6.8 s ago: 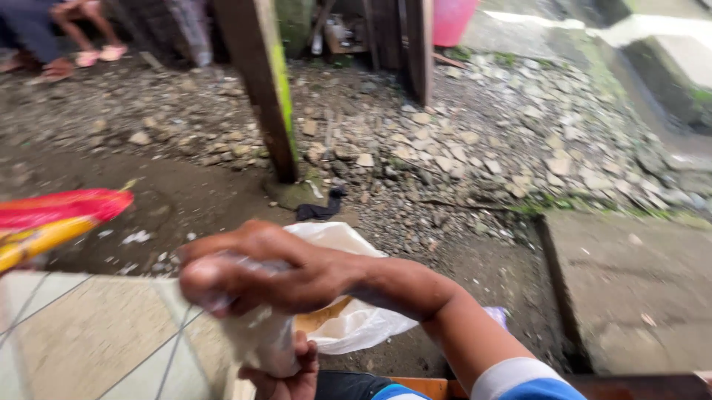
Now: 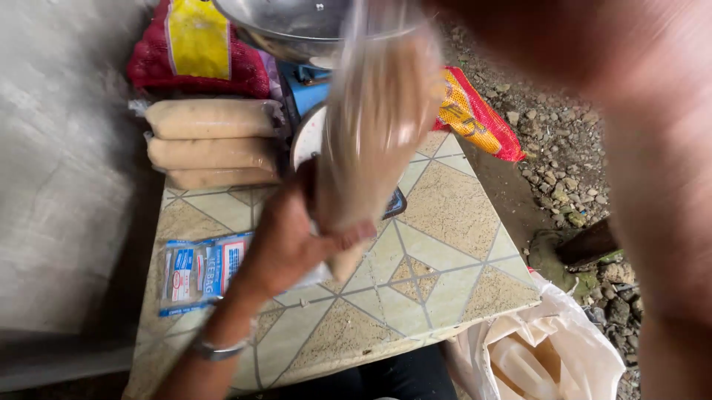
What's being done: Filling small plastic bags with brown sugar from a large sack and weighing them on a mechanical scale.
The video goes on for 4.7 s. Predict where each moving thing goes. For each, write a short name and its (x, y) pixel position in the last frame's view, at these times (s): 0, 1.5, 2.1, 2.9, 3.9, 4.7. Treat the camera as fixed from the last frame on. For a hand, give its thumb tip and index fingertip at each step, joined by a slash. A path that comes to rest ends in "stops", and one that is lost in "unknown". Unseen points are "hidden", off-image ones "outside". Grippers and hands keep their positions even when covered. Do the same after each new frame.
small clear plastic bag of brown sugar: (362, 167) (369, 265) (370, 285) (375, 276) (381, 275) (382, 287)
left hand: (373, 229)/(337, 163) (400, 281)/(398, 218) (401, 229)/(405, 219) (391, 266)/(390, 240) (395, 261)/(412, 253) (410, 272)/(395, 270)

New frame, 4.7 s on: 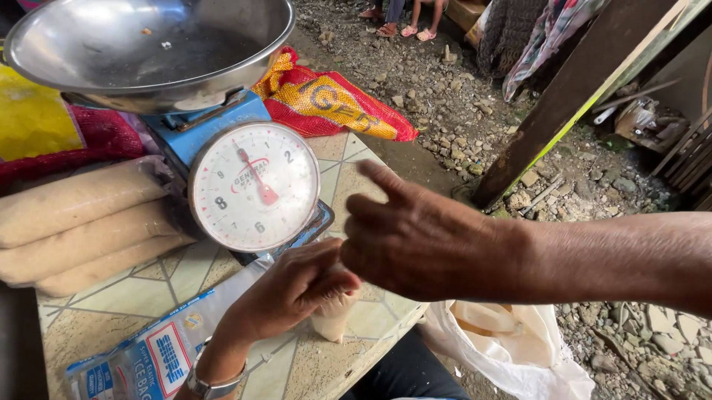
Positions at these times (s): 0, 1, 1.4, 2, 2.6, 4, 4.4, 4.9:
small clear plastic bag of brown sugar: (333, 306) (312, 322) (298, 325) (301, 323) (326, 315) (332, 302) stops
left hand: (354, 280)/(339, 283) (357, 276)/(358, 249) (334, 258)/(351, 262) (315, 257)/(331, 262) (288, 282)/(288, 244) (315, 270)/(295, 240) (324, 263)/(304, 232) (337, 255)/(309, 228)
right hand: (362, 254)/(377, 257) (357, 249)/(327, 242) (349, 255)/(327, 245) (316, 237)/(318, 237) (311, 263)/(306, 257) (342, 263)/(328, 255) (335, 260)/(332, 253) (338, 272)/(335, 252)

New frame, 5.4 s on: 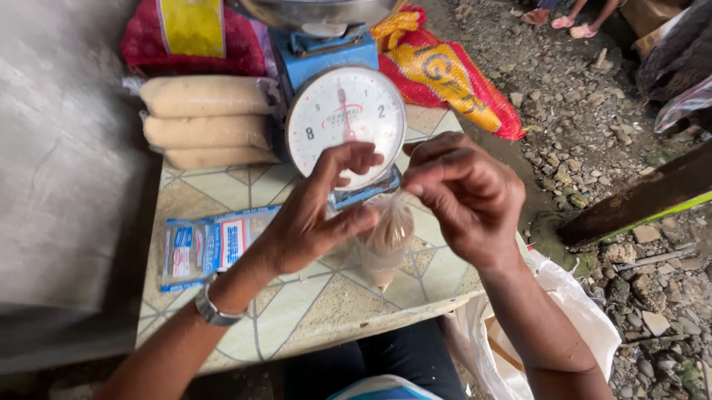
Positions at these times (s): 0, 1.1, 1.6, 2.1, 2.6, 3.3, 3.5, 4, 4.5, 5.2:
small clear plastic bag of brown sugar: (385, 239) (364, 247) (369, 242) (373, 250) (365, 240) (364, 243) (361, 244) (355, 249) (351, 246) (345, 252)
left hand: (370, 211)/(376, 157) (403, 253)/(405, 197) (383, 193)/(395, 206) (408, 226)/(397, 219) (384, 201)/(391, 198) (393, 208)/(387, 210) (385, 204)/(390, 203) (380, 225)/(377, 217) (372, 202)/(387, 211) (360, 200)/(380, 208)
right hand: (416, 188)/(417, 186) (380, 196)/(373, 195) (395, 190)/(384, 160) (411, 213)/(431, 231) (398, 207)/(364, 182) (400, 196)/(431, 206) (398, 240)/(370, 219) (383, 212)/(348, 197) (386, 210)/(380, 191) (359, 191)/(348, 184)

